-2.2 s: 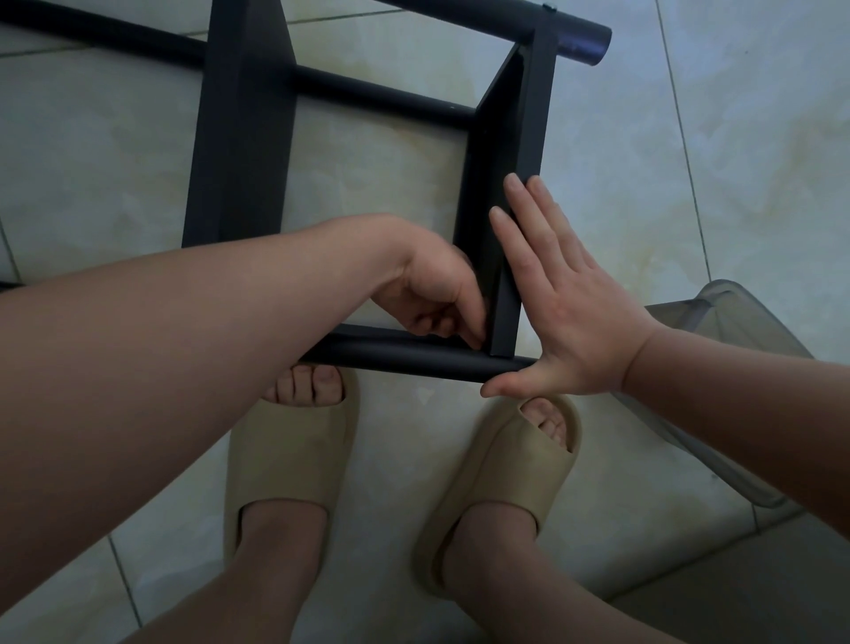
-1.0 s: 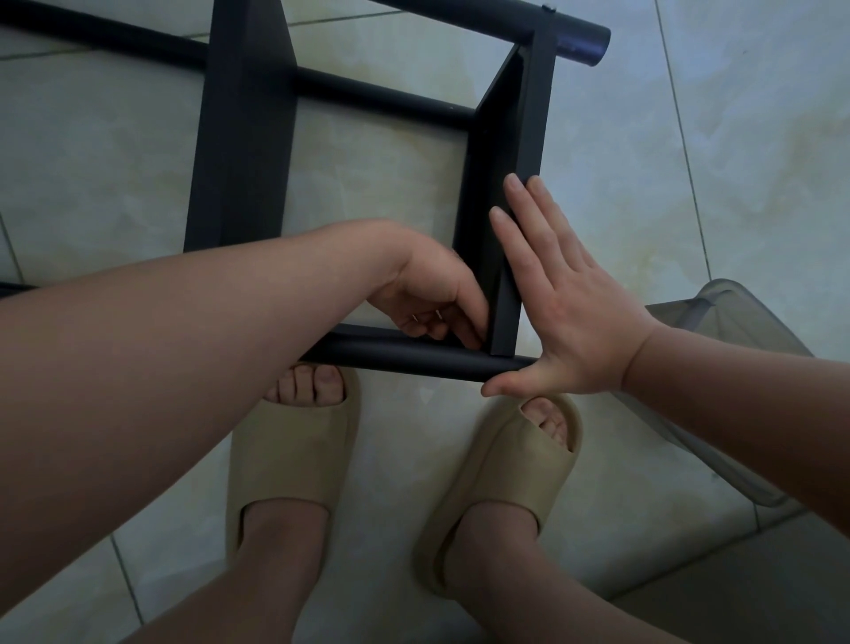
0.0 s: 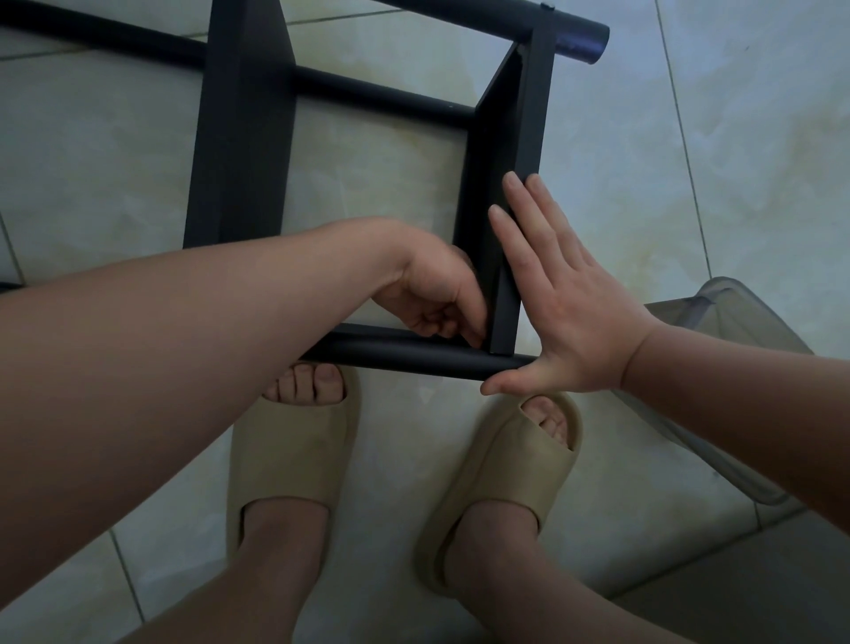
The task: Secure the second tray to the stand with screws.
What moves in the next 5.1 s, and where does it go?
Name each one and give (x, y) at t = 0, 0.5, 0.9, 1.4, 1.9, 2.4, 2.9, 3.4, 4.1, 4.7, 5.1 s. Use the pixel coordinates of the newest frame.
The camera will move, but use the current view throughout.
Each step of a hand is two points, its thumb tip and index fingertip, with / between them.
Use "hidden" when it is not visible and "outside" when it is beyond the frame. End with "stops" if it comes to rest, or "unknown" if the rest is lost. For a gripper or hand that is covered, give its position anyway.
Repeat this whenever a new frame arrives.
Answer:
black three-tier tray stand: (246, 157) (244, 141) (225, 92) (223, 286) (166, 158) (178, 113) stops
left hand: (473, 343)/(480, 340) (418, 340)/(383, 346) (408, 312)/(371, 291) (528, 195)/(439, 198) outside (468, 73)/outside outside (734, 395)/(709, 317) (666, 351)/(639, 349) (657, 376)/(606, 360) (700, 417)/(603, 395)
right hand: (469, 368)/(499, 203) (468, 383)/(495, 201) (495, 345)/(497, 210) (583, 365)/(751, 46) outside (625, 49)/outside outside (753, 387)/(744, 333) (620, 361)/(632, 342) (685, 376)/(671, 351) outside

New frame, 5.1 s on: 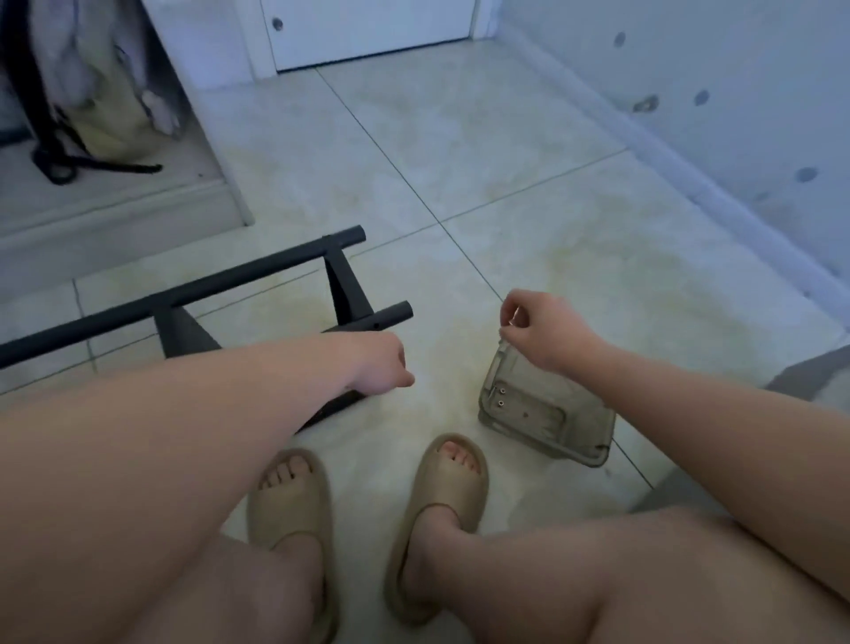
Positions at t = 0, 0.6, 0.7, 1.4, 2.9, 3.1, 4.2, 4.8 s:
silver screw: (513, 316) (385, 328) (385, 327) (380, 325) (369, 331) hidden hidden (378, 326)
left hand: (411, 373)/(388, 383) (323, 310)/(321, 326) (330, 304)/(321, 328) (366, 308)/(363, 316) (366, 308)/(368, 320) (367, 312)/(371, 324) (468, 337)/(465, 321) (493, 384)/(485, 375)
right hand: (511, 329)/(506, 331) (403, 333)/(398, 330) (401, 333)/(398, 329) (398, 335)/(398, 328) (382, 329)/(383, 330) (380, 331)/(387, 328) (510, 381)/(508, 321) (506, 400)/(503, 383)

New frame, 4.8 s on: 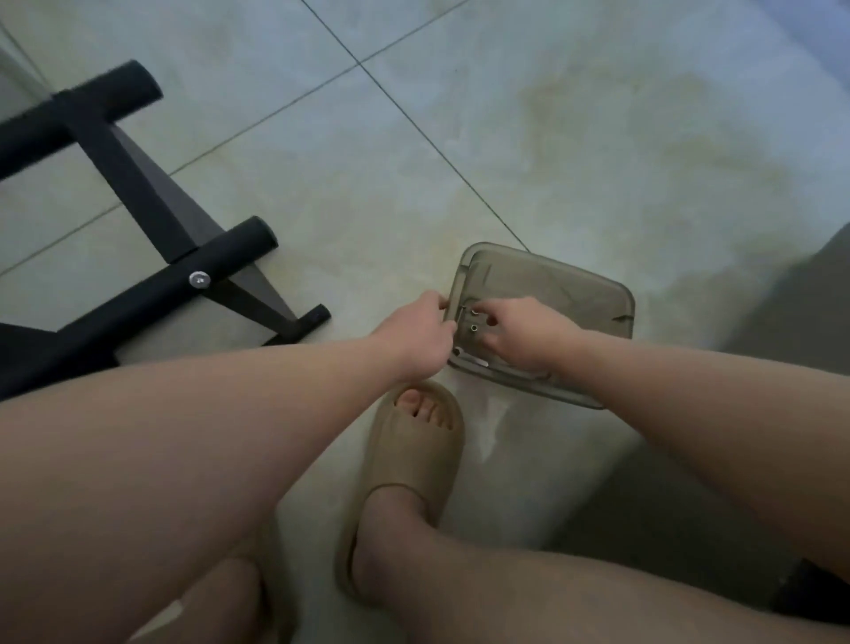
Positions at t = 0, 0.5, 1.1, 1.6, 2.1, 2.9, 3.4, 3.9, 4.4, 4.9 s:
black three-tier tray stand: (60, 312) (60, 312) (60, 312) (60, 312) outside (45, 409) (32, 531) (28, 501) stops
small metal nut: hidden hidden (467, 279) outside hidden hidden hidden hidden hidden outside
left hand: (453, 319)/(443, 302) (452, 325)/(450, 326) (383, 299)/(392, 316) outside/(38, 321) outside (15, 587)/outside outside outside outside outside
right hand: (476, 333)/(472, 305) (476, 329)/(472, 321) (474, 286)/(463, 277) outside (157, 281)/(157, 238) (238, 527)/(162, 362) outside outside stops

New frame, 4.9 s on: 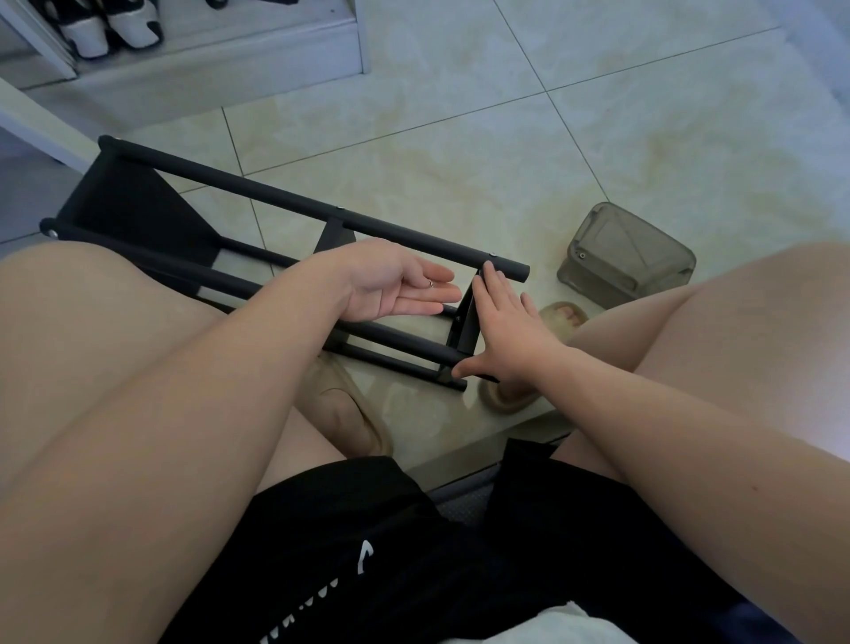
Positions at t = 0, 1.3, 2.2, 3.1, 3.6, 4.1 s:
left hand: (419, 289)/(450, 282) (462, 317)/(466, 320) (459, 325)/(465, 323) stops
right hand: (447, 372)/(479, 269) (461, 342)/(481, 246) (456, 340)/(480, 241) stops

